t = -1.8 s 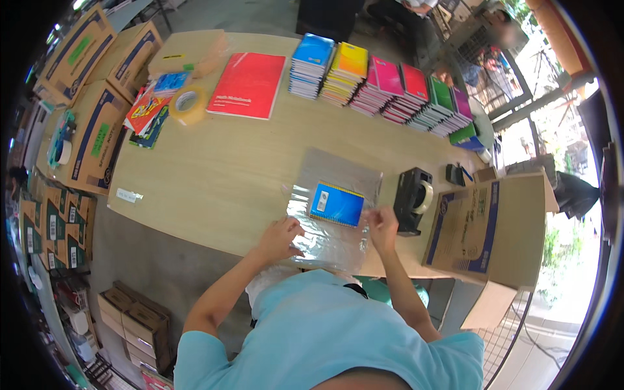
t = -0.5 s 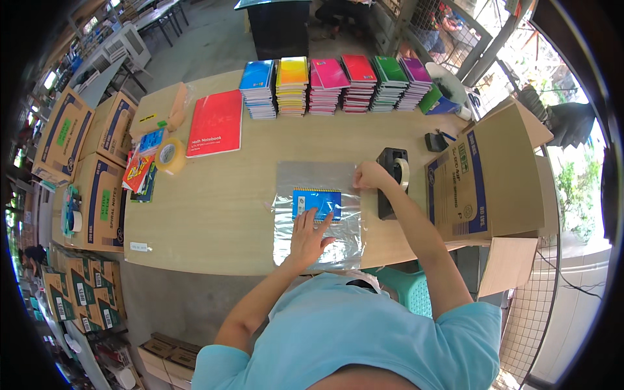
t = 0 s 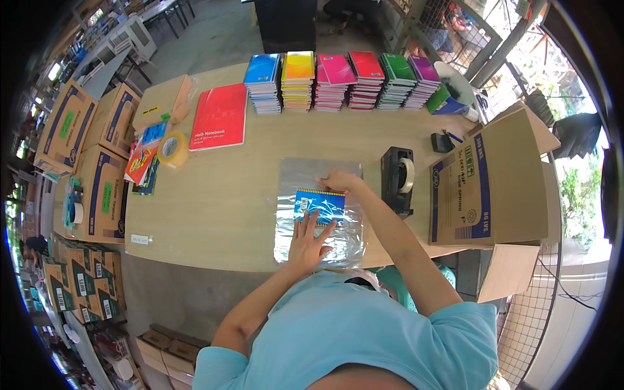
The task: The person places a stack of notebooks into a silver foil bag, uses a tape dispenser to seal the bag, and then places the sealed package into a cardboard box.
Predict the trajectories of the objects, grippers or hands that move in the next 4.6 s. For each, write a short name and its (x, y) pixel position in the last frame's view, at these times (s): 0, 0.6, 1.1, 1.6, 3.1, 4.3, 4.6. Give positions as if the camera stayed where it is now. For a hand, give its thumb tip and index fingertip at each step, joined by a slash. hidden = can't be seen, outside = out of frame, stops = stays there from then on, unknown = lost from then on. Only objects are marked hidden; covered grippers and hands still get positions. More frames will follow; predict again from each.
left hand: (331, 248)/(336, 222) (330, 246)/(336, 223) (333, 239)/(333, 213) (322, 232)/(319, 205) (319, 234)/(329, 214) (331, 224)/(319, 200) (333, 224)/(325, 200)
right hand: (315, 181)/(328, 190) (334, 171)/(334, 168) (328, 189)/(323, 186) (333, 204)/(328, 198) (321, 198)/(318, 195) (316, 207)/(319, 205) (317, 208)/(318, 204)

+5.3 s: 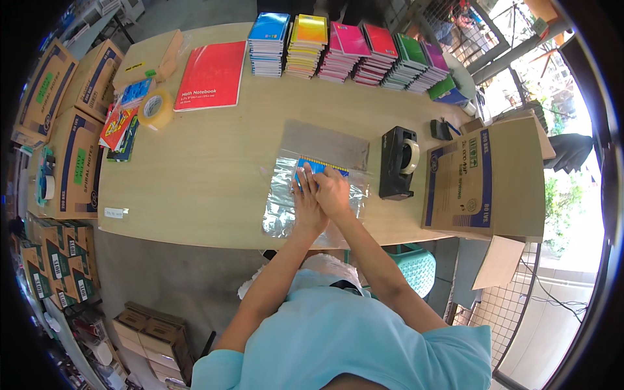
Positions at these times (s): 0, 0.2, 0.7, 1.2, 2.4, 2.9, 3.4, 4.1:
small spiral notebook stack with blue cover: (321, 175) (321, 175) (322, 182) (324, 181) (321, 180) (318, 182) (323, 189) (328, 193)
clear shiny plastic wrapping sheet: (319, 182) (319, 182) (321, 186) (324, 183) (321, 182) (318, 184) (323, 193) (328, 198)
left hand: (329, 197)/(318, 171) (319, 207)/(316, 180) (302, 199)/(312, 183) (305, 198)/(312, 184) (304, 199)/(308, 172) (309, 197)/(305, 186) (317, 215)/(291, 184) (295, 215)/(307, 192)
right hand: (316, 183)/(316, 181) (317, 188)/(317, 181) (314, 206)/(318, 186) (406, 184)/(405, 186) (324, 193)/(343, 193) (316, 184)/(325, 159) (336, 207)/(349, 175) (354, 198)/(352, 191)

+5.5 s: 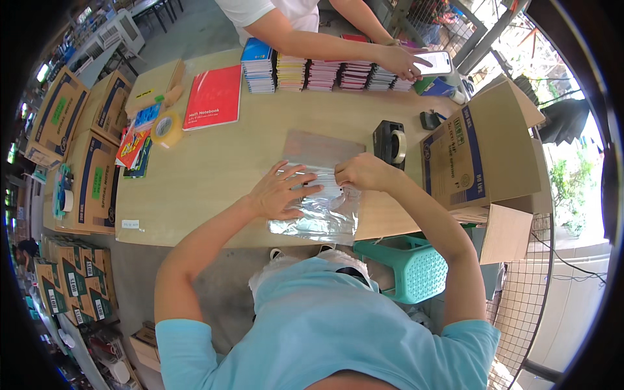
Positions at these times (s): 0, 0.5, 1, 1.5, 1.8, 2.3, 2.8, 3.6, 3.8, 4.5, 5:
small spiral notebook stack with blue cover: (323, 183) (321, 183) (325, 181) (321, 184) (327, 183) (351, 186) (352, 179) (324, 178) (321, 176) (328, 180) (320, 182)
clear shiny plastic wrapping sheet: (323, 188) (321, 187) (325, 184) (321, 187) (325, 186) (351, 186) (352, 179) (323, 182) (322, 180) (328, 182) (320, 185)
left hand: (302, 215)/(319, 189) (297, 223)/(327, 198) (308, 219)/(330, 194) (326, 209)/(323, 180) (327, 205)/(323, 191) (350, 187)/(346, 187) (359, 180)/(353, 180) (324, 183)/(308, 161) (322, 184)/(316, 159) (324, 183)/(323, 181) (317, 186)/(318, 184)
right hand: (347, 183)/(346, 182) (334, 185)/(334, 182) (325, 188)/(323, 148) (323, 183)/(323, 140) (329, 184)/(326, 141) (370, 157)/(374, 133) (393, 165)/(395, 142) (331, 177)/(333, 170) (331, 177)/(326, 163) (405, 167)/(404, 171) (364, 189)/(361, 193)

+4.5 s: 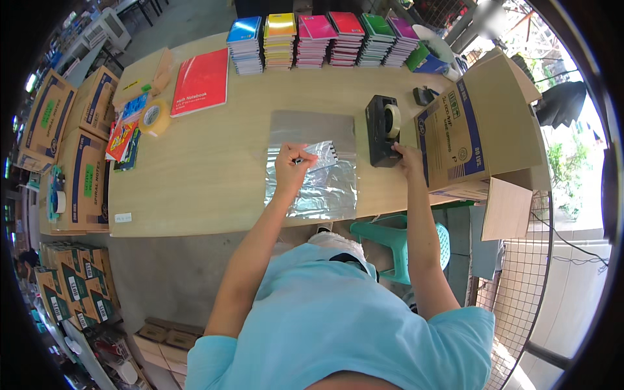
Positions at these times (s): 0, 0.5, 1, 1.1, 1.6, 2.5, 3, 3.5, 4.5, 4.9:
small spiral notebook stack with blue cover: (315, 157) (306, 160) (299, 160) (296, 162) (312, 160) (313, 167) (303, 174) stops
clear shiny plastic wrapping sheet: (315, 160) (306, 164) (301, 163) (298, 165) (315, 169) (312, 174) (303, 177) stops
left hand: (311, 161)/(309, 158) (304, 164)/(304, 162) (285, 144)/(283, 124) (288, 148)/(288, 125) (316, 163)/(310, 123) (301, 191)/(287, 148) (309, 191)/(277, 168) (301, 202)/(299, 181) (310, 200)/(318, 176) (309, 187)/(302, 176)
right hand: (394, 141)/(393, 145) (353, 164)/(350, 169) (302, 156)/(305, 159) (299, 155)/(303, 157) (317, 187)/(318, 187) (332, 189)/(342, 154) (306, 194)/(318, 151) (332, 154)/(329, 144) (304, 177)/(294, 150) (302, 171)/(300, 135)

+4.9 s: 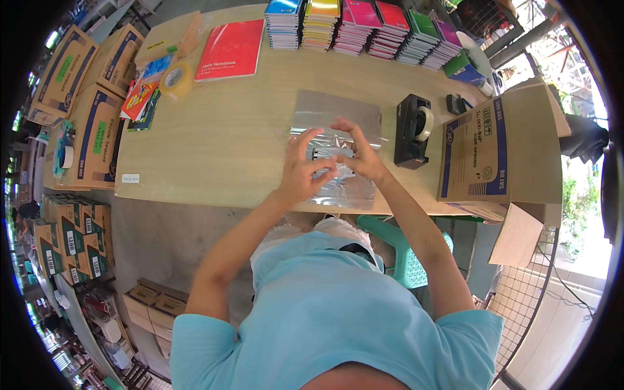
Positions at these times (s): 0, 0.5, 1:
left hand: (337, 175)/(332, 162) (340, 169)/(331, 168) (337, 164)/(315, 138)
right hand: (332, 158)/(337, 120) (339, 150)/(339, 135) (340, 157)/(336, 151)

